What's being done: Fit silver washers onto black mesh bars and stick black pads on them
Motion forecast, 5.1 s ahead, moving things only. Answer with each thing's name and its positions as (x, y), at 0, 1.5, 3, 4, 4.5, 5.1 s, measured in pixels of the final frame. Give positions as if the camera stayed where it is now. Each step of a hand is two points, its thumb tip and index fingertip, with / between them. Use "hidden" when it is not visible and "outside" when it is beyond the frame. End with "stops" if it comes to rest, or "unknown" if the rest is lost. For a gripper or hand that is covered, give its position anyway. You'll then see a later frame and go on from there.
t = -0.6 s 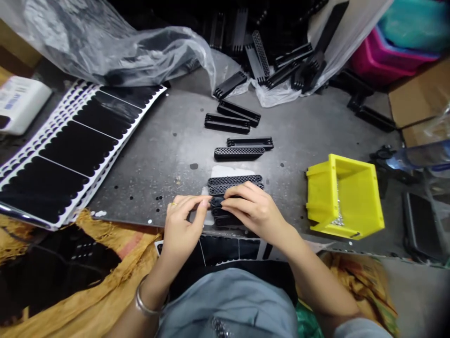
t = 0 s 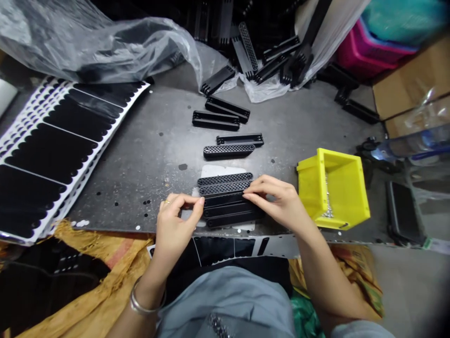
white backing sheet with black pads: (232, 249) (232, 249) (255, 246) (232, 250) stops
black adhesive pad strip: hidden (208, 192) (219, 191) stops
black adhesive pad strip: hidden hidden hidden (203, 182) (204, 182) (223, 181)
left hand: (201, 200)/(200, 207) (200, 202)/(203, 198) (265, 249)/(267, 255) (193, 180)/(203, 178) (198, 180)/(201, 185) (198, 180)/(200, 183)
right hand: (248, 197)/(244, 197) (219, 198)/(212, 194) (289, 256)/(282, 245) (209, 185)/(203, 187) (208, 185)/(202, 186) (248, 180)/(243, 181)

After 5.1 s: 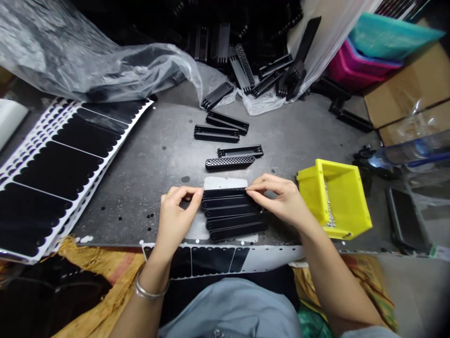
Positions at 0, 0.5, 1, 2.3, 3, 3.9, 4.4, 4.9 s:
bunch of black mesh bars: (232, 213) (218, 210) (151, 241) hidden hidden hidden hidden hidden
black mesh bar: (230, 162) (230, 162) (230, 162) (214, 181) (223, 236) (230, 223) stops
black mesh bar: (240, 151) (240, 151) (240, 151) (218, 170) (229, 208) (229, 215) stops
black mesh bar: (217, 134) (217, 134) (217, 134) (217, 134) (217, 134) (215, 180) (219, 195) (230, 207)
black mesh bar: (228, 122) (228, 122) (228, 122) (228, 122) (228, 122) (215, 168) (218, 181) (222, 183)
left hand: (201, 192)/(202, 195) (204, 206)/(201, 174) (155, 275)/(107, 245) unknown
right hand: (250, 191)/(244, 193) (224, 227)/(220, 193) (295, 242)/(280, 225) (226, 186)/(221, 168) (252, 210)/(239, 204) (218, 184)/(210, 166) (231, 190)/(221, 183) (234, 182)/(229, 183)

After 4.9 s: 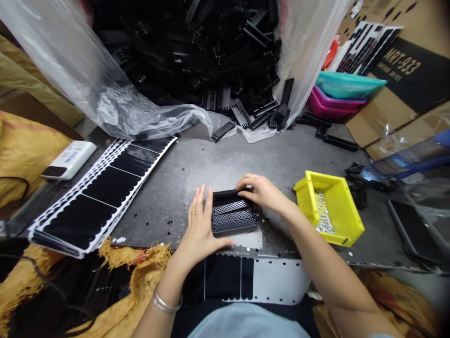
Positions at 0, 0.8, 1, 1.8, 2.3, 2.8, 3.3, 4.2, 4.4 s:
black mesh bar: (229, 195) (232, 206) stops
black mesh bar: (223, 131) (215, 141) (217, 171) (230, 200) stops
pinch of silver washers: hidden hidden hidden hidden hidden (258, 211) (234, 216) stops
left hand: (232, 238)/(209, 188) (215, 206)/(223, 200) (215, 205)/(222, 201) (234, 234)/(227, 194) (237, 234)/(223, 192) (239, 238)/(228, 193) (224, 218)/(230, 219) (206, 218)/(215, 204) (204, 218)/(213, 203)
right hand: (239, 193)/(235, 194) (209, 148)/(207, 141) (212, 173)/(206, 171) (318, 193)/(305, 186) (308, 214)/(303, 207) (266, 206)/(259, 208) (246, 211)/(238, 207) (251, 211)/(242, 198) (252, 209)/(244, 198)

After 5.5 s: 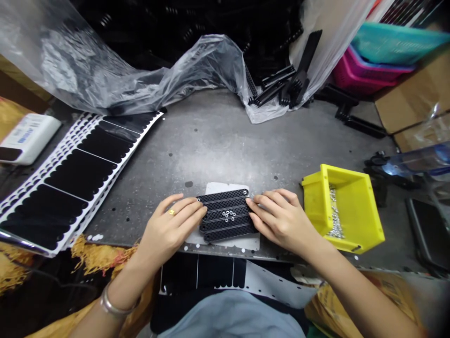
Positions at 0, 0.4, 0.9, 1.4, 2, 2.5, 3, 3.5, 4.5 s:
left hand: (202, 216)/(210, 211) (197, 222)/(206, 213) (212, 222)/(218, 218) (204, 230)/(212, 223) (202, 234)/(211, 229) (201, 239)/(208, 232) (221, 228)/(226, 221) (207, 239)/(212, 238) (207, 239)/(214, 240)
right hand: (252, 212)/(247, 204) (250, 210)/(246, 204) (259, 210)/(256, 211) (241, 221)/(238, 216) (257, 231)/(254, 222) (251, 235)/(253, 222) (250, 238)/(254, 219) (238, 218)/(237, 214) (253, 233)/(255, 231)

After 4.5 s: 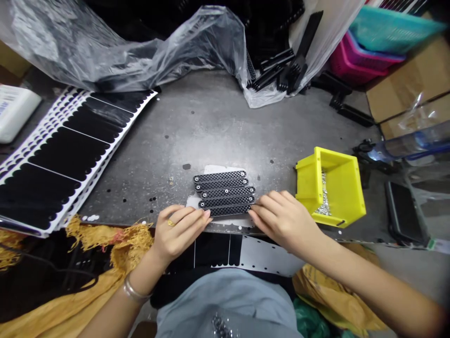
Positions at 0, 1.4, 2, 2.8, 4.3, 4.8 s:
white backing sheet with black pads: (236, 252) (239, 260) (245, 286) (243, 243) (235, 244) (253, 246)
black adhesive pad strip: hidden hidden hidden (264, 249) (225, 212) (223, 213)
left hand: (205, 217)/(212, 217) (228, 263)/(226, 242) (235, 303)/(232, 266) (235, 230)/(239, 234) (201, 211)/(199, 219) (242, 242)/(246, 236)
right hand: (250, 210)/(251, 209) (264, 263)/(255, 251) (270, 299)/(262, 289) (269, 257)/(267, 257) (250, 211)/(244, 209) (282, 240)/(271, 239)

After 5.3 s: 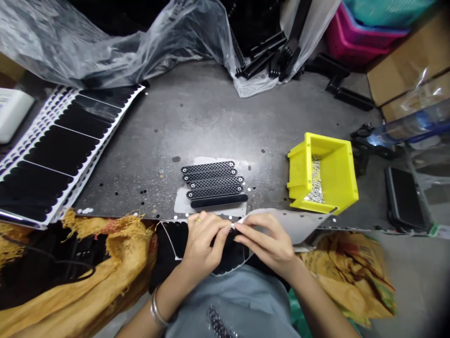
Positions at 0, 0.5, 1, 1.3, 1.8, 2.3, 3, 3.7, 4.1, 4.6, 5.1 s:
white backing sheet with black pads: (239, 230) (219, 232) (219, 232) (219, 232) (240, 233) (247, 214) (227, 231) stops
black adhesive pad strip: hidden hidden hidden hidden hidden (231, 221) (194, 187) (202, 186) (200, 184) (199, 186) (212, 183)
left hand: (223, 225)/(231, 228) (192, 208)/(194, 205) (188, 196)/(189, 201) (188, 194)/(186, 202) (224, 233)/(229, 222) (216, 222)/(219, 236) (183, 191)/(187, 191) (190, 186)/(190, 193) stops
right hand: (244, 241)/(237, 231) (218, 205)/(201, 192) (206, 202)/(199, 197) (233, 191)/(228, 190) (266, 227)/(257, 228) (228, 236)/(224, 223) (205, 192)/(197, 187) (210, 192)/(203, 188) (216, 185)/(202, 183) (215, 188)/(203, 187) (236, 181)/(230, 180)

